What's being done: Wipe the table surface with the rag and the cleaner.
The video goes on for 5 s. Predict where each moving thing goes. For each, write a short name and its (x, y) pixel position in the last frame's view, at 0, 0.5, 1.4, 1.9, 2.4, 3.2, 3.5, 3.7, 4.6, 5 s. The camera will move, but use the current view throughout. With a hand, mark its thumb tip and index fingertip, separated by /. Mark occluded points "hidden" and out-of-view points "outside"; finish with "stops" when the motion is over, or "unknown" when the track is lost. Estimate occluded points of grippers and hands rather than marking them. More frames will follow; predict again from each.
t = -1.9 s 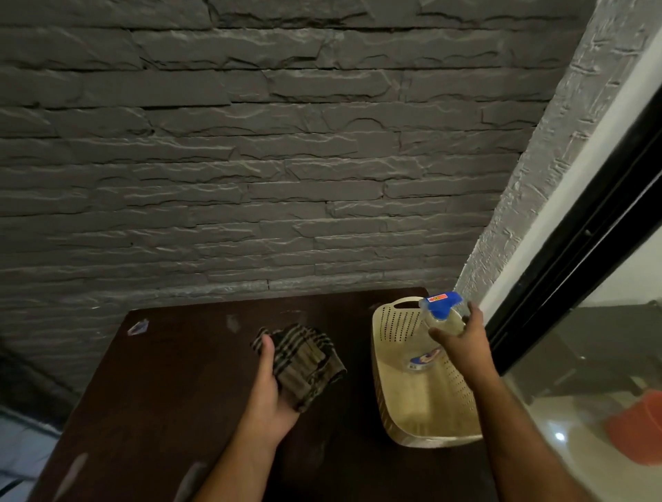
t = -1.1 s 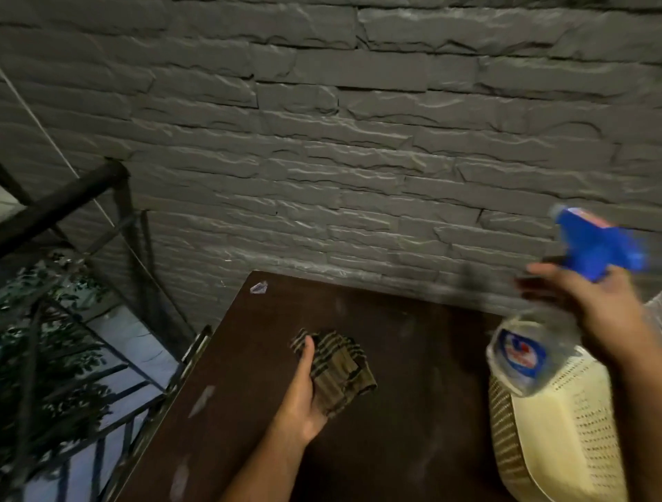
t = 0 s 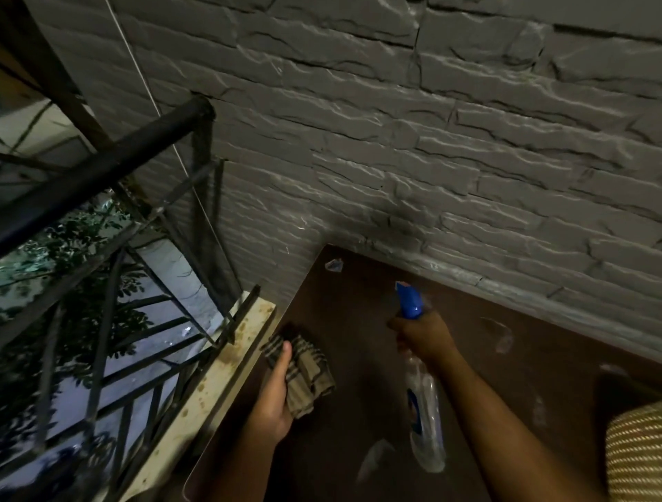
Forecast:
plaid rag: (303, 374) (301, 385) (314, 409) (310, 296) (349, 264) (338, 257) (349, 261) (372, 280) (365, 313) (365, 326)
clear spray bottle with blue nozzle: (420, 381) (418, 425) (458, 465) (412, 364) (408, 325) (408, 317) (406, 320) (408, 325) (396, 337) (392, 350)
left hand: (292, 347)/(302, 351) (289, 359)/(306, 360) (300, 380)/(314, 378) (323, 279)/(316, 275) (376, 282)/(366, 260) (352, 268)/(344, 250) (355, 267)/(352, 251) (382, 289)/(382, 272) (355, 321)/(364, 302) (358, 337)/(364, 315)
right hand: (394, 325)/(405, 322) (372, 371)/(376, 363) (402, 398)/(409, 383) (381, 294)/(389, 303) (386, 281)/(389, 292) (389, 288)/(392, 295) (388, 291)/(391, 298) (389, 291)/(397, 301) (378, 304)/(375, 308) (373, 316)/(374, 324)

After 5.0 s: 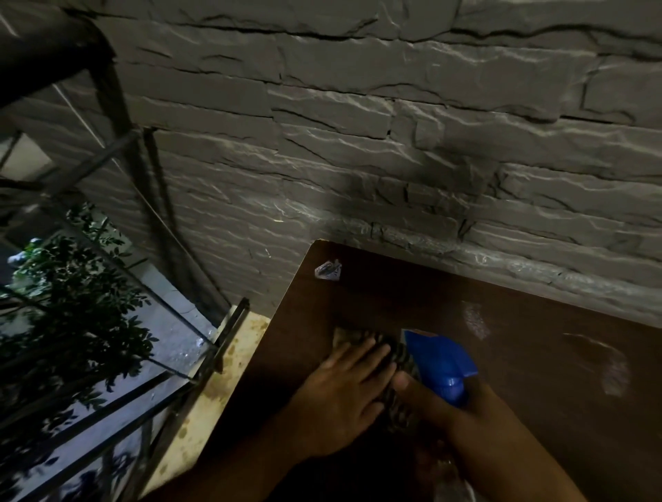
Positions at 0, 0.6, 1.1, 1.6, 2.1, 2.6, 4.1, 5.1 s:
plaid rag: (381, 367) (381, 322) (354, 309) (315, 310) (309, 319) (344, 403) (299, 391) (300, 465)
clear spray bottle with blue nozzle: (450, 474) (485, 495) outside outside outside outside outside outside
left hand: (370, 389)/(378, 347) (376, 323)/(374, 289) (362, 321)/(357, 288) (312, 323)/(314, 292) (307, 333)/(310, 300) (336, 420)/(326, 367) (302, 414)/(304, 363) (302, 490)/(309, 429)
right hand: (398, 394)/(399, 391) (443, 389)/(449, 416) (440, 401)/(453, 434) outside/(328, 449) outside outside outside outside

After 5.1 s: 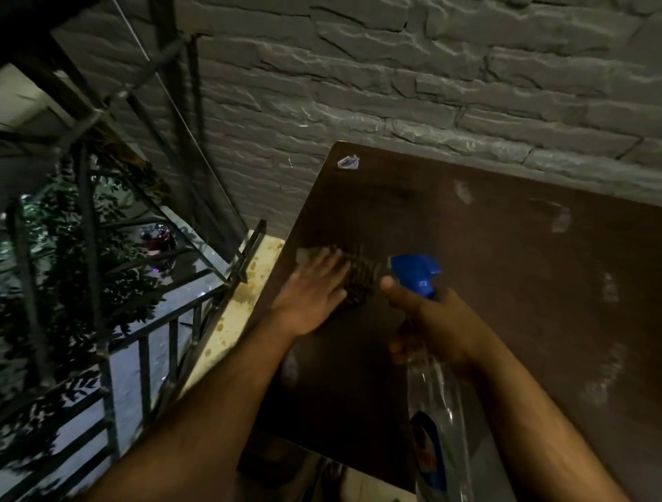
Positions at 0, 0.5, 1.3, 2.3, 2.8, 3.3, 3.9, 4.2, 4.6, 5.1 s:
plaid rag: (341, 274) (338, 277) (331, 323) (320, 260) (305, 284) (290, 299) (281, 329) (281, 332) (286, 362) (305, 344)
clear spray bottle with blue nozzle: (430, 378) (488, 450) (403, 477) (344, 465) (343, 492) (323, 461) outside outside outside outside
left hand: (345, 286)/(346, 255) (357, 306)/(352, 274) (326, 348)/(332, 311) (316, 279)/(319, 251) (304, 297)/(306, 265) (287, 315)/(291, 282) (270, 342)/(280, 313) (275, 346)/(283, 315) (274, 386)/(284, 345) (298, 380)/(308, 342)
right hand: (384, 282)/(388, 296) (429, 360)/(418, 363) (345, 402)/(351, 399) (298, 397)/(304, 388) (295, 416)/(313, 421) (278, 462)/(292, 421) outside (309, 483)/(331, 486) (313, 484)/(331, 479) (309, 488)/(319, 471)

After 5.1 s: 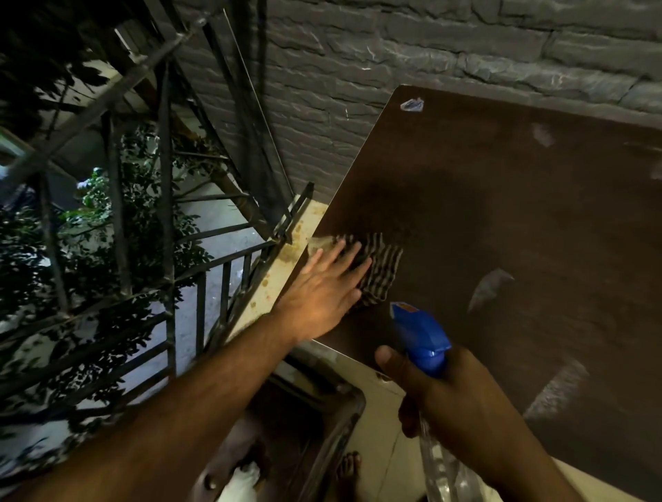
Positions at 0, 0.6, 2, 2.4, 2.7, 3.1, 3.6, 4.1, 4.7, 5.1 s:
plaid rag: (363, 267) (374, 290) (408, 311) (439, 252) (442, 302) (499, 180) (511, 113) (521, 144) (460, 112) (456, 114)
clear spray bottle with blue nozzle: (440, 440) (445, 430) (538, 306) (578, 311) (642, 333) (661, 249) (643, 150) outside outside outside
left hand: (354, 299)/(366, 266) (361, 322)/(374, 287) (404, 328)/(419, 296) (444, 285)/(451, 251) (435, 344)/(451, 311) (505, 190)/(505, 166) (513, 123)/(518, 102) (513, 156)/(523, 140) (470, 121)/(458, 107) (463, 124)/(457, 106)
right hand: (385, 349)/(386, 358) (396, 338)/(398, 360) (524, 174)/(517, 213) (557, 184)/(542, 227) (600, 221)/(569, 263) (619, 156)/(600, 197) (612, 85)/(599, 127) (637, 82)/(626, 125) (661, 54)/(648, 93) outside

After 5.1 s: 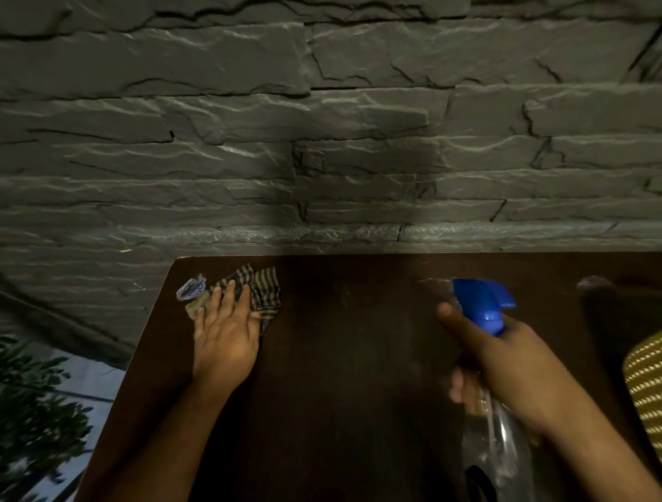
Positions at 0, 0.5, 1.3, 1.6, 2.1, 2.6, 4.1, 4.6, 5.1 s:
plaid rag: (241, 297) (274, 293) (400, 321) (390, 275) (381, 309) (382, 319) outside (438, 452) (406, 384)
clear spray bottle with blue nozzle: (492, 416) (462, 471) (504, 445) (517, 448) (524, 469) outside outside outside outside
left hand: (252, 309)/(241, 283) (294, 302)/(285, 274) (390, 330)/(391, 295) (406, 286)/(396, 258) (385, 317)/(386, 283) (392, 336)/(389, 299) outside (451, 491)/(446, 427) (439, 440)/(433, 387)
right hand: (446, 310)/(444, 343) (395, 365)/(417, 390) (456, 364)/(471, 377) (463, 359)/(471, 380) (464, 377)/(475, 392) (483, 438)/(486, 449) outside outside outside

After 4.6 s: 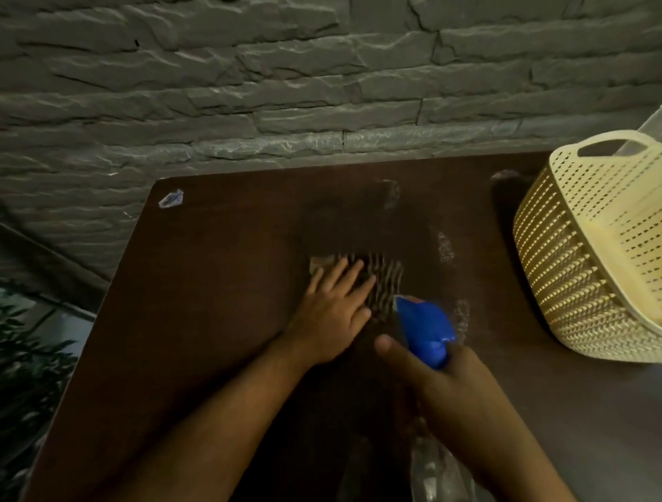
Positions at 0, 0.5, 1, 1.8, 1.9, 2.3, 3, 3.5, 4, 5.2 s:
plaid rag: (361, 285) (342, 247) (270, 270) outside (267, 480) (253, 356) outside (329, 363) (366, 333) (347, 188)
clear spray bottle with blue nozzle: (437, 437) (428, 404) outside outside outside outside outside outside outside (461, 209)
left hand: (368, 304)/(370, 271) (365, 282)/(364, 250) (284, 285)/(280, 255) outside/(311, 475) (282, 492)/(269, 431) (267, 371)/(255, 334) outside/(333, 492) (358, 395)/(347, 350) (386, 355)/(378, 312) (360, 193)/(349, 175)
right hand: (380, 349)/(387, 366) (376, 278)/(387, 315) (323, 375)/(365, 397) outside outside outside outside outside (466, 469)/(479, 479) (423, 150)/(422, 188)

